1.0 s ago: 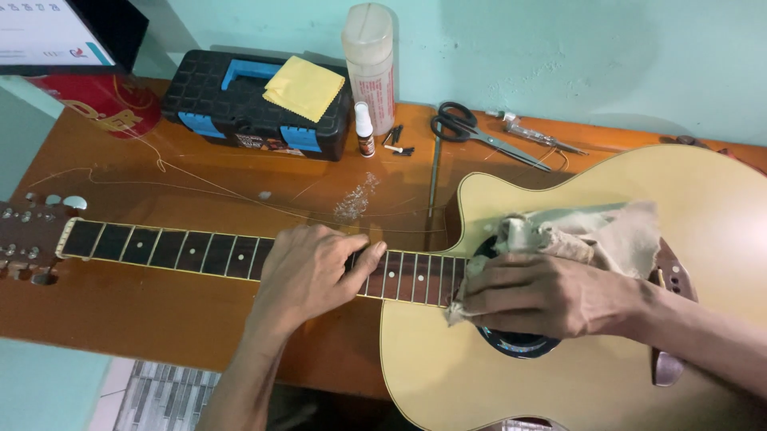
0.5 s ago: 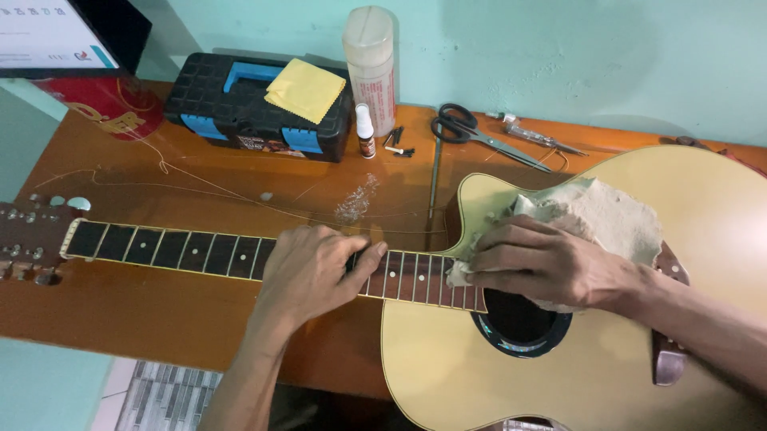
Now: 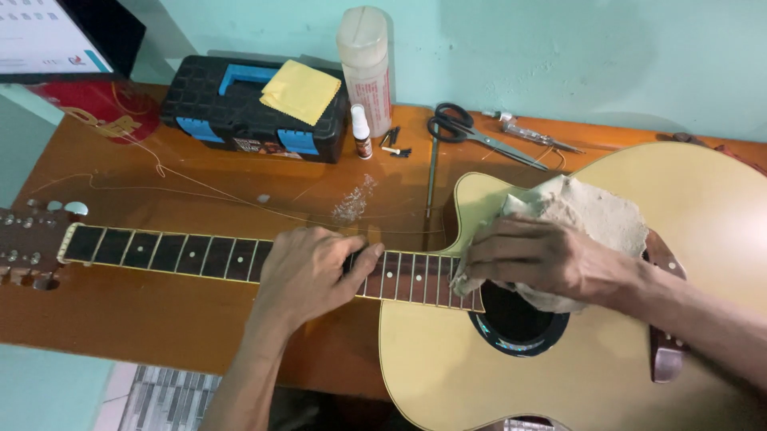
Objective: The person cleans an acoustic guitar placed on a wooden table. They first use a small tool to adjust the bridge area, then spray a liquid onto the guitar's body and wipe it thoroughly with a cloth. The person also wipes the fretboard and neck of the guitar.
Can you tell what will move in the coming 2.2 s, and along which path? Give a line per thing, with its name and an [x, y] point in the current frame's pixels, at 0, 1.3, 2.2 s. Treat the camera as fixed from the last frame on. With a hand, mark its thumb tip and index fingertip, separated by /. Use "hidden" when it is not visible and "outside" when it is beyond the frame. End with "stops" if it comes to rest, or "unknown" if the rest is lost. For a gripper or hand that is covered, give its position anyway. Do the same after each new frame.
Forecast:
right hand: [499, 289]/[470, 277] [501, 301]/[475, 266] [487, 339]/[468, 320]

